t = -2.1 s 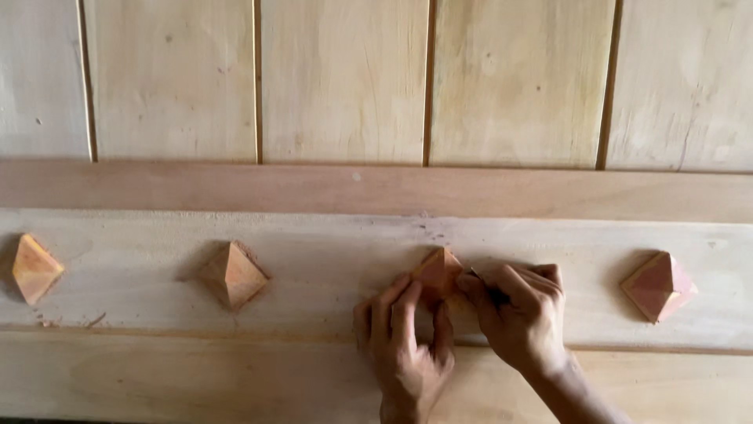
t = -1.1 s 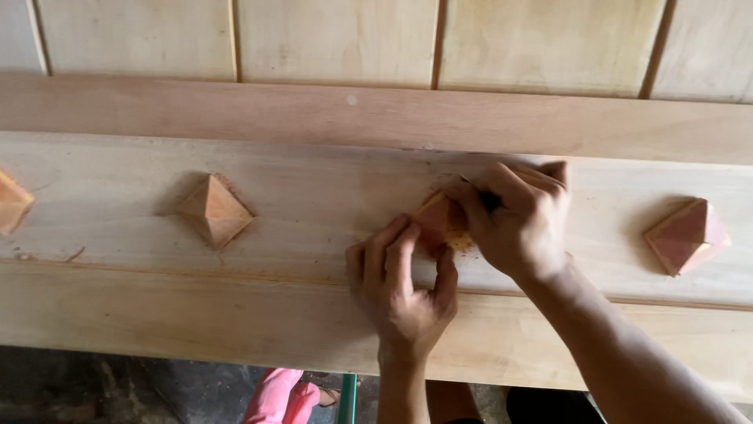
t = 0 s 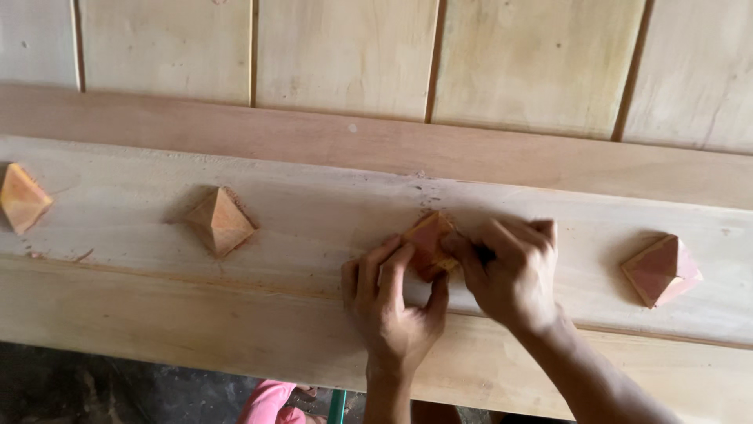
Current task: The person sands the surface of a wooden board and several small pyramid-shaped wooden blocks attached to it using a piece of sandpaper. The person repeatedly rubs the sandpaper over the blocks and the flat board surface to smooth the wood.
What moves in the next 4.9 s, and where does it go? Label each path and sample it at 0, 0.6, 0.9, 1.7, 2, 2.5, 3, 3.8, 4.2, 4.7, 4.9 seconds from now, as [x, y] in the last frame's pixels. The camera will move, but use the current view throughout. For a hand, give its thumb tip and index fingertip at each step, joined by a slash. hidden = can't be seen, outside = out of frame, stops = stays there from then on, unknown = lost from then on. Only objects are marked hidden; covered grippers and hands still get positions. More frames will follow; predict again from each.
folded dark brown sandpaper: [480, 251] [472, 240] [473, 238] [565, 341] [544, 310] [507, 256] [481, 249] [476, 237] [479, 238] [459, 219] [512, 267]
left hand: [439, 268]/[411, 245] [431, 271]/[401, 245] [426, 271]/[401, 246] [494, 308]/[470, 260] [464, 277]/[445, 232] [458, 282]/[438, 237] [426, 273]/[402, 221] [426, 268]/[406, 218] [432, 266]/[405, 216] [426, 270]/[400, 221] [390, 248]/[420, 210]
right hand: [446, 235]/[468, 251] [448, 223]/[464, 242] [449, 227]/[463, 245] [599, 318]/[581, 319] [566, 316]/[572, 297] [483, 249]/[497, 247] [462, 230]/[474, 242] [458, 220]/[467, 221] [447, 222]/[466, 220] [441, 203]/[453, 208] [489, 241]/[503, 252]

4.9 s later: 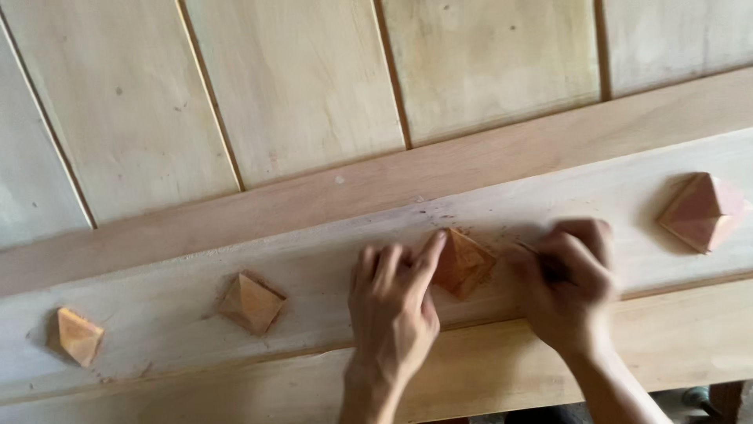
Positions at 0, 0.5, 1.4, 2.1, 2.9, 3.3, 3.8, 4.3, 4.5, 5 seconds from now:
folded dark brown sandpaper: [548, 266] [549, 273] [490, 272] [451, 286] [449, 291] [457, 274] [444, 280] [467, 249] [460, 261] [458, 259]
left hand: [421, 277]/[438, 234] [428, 243]/[413, 240] [379, 264]/[398, 249] [413, 264]/[456, 225] [410, 254]/[451, 223] [411, 248]/[456, 222] [412, 244]/[433, 219] [414, 247]/[462, 205] [411, 244]/[463, 209] [413, 247]/[459, 212]
right hand: [516, 245]/[533, 253] [519, 255]/[540, 260] [480, 256]/[490, 250] [443, 266]/[449, 290] [442, 256]/[451, 287] [458, 254]/[465, 268] [433, 255]/[446, 293] [449, 238]/[479, 256] [451, 239]/[500, 237] [443, 254]/[490, 246]

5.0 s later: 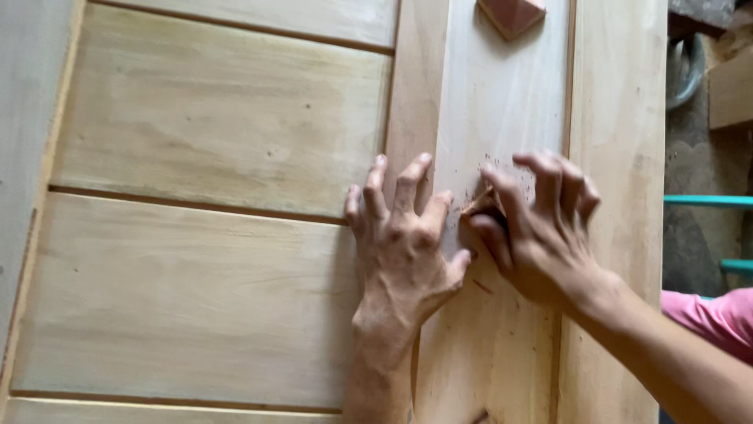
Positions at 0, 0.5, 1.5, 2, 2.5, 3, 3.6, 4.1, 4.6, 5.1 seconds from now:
folded dark brown sandpaper: [489, 214] [483, 206] [479, 201] [474, 198] [490, 219] [472, 165] [518, 219] [515, 228] [509, 212] [523, 238]
left hand: [463, 253]/[443, 199] [460, 253]/[443, 206] [459, 243]/[437, 174] [453, 253]/[448, 183] [456, 249]/[439, 185] [464, 242]/[441, 189] [462, 246]/[438, 193] [462, 255]/[440, 188] [462, 253]/[442, 193] [474, 258]/[436, 213]
right hand: [480, 227]/[486, 181] [471, 205]/[486, 143] [463, 216]/[485, 190] [460, 208]/[487, 169] [466, 219]/[506, 151] [479, 139]/[496, 139] [499, 217]/[506, 202] [485, 228]/[526, 233] [474, 211]/[518, 218] [489, 232]/[529, 239]

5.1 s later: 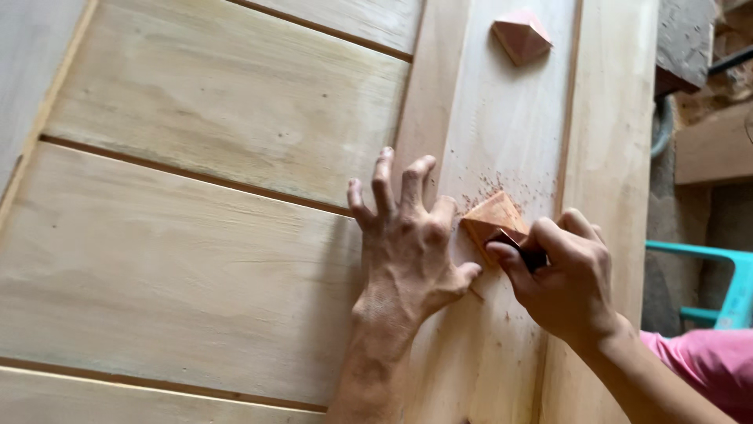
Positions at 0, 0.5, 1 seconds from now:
folded dark brown sandpaper: [520, 250] [498, 209] [516, 249]
left hand: [470, 267]/[437, 218] [486, 272]/[455, 205] [476, 266]/[456, 199]
right hand: [487, 241]/[526, 251] [476, 216]/[512, 224] [475, 227]/[513, 238]

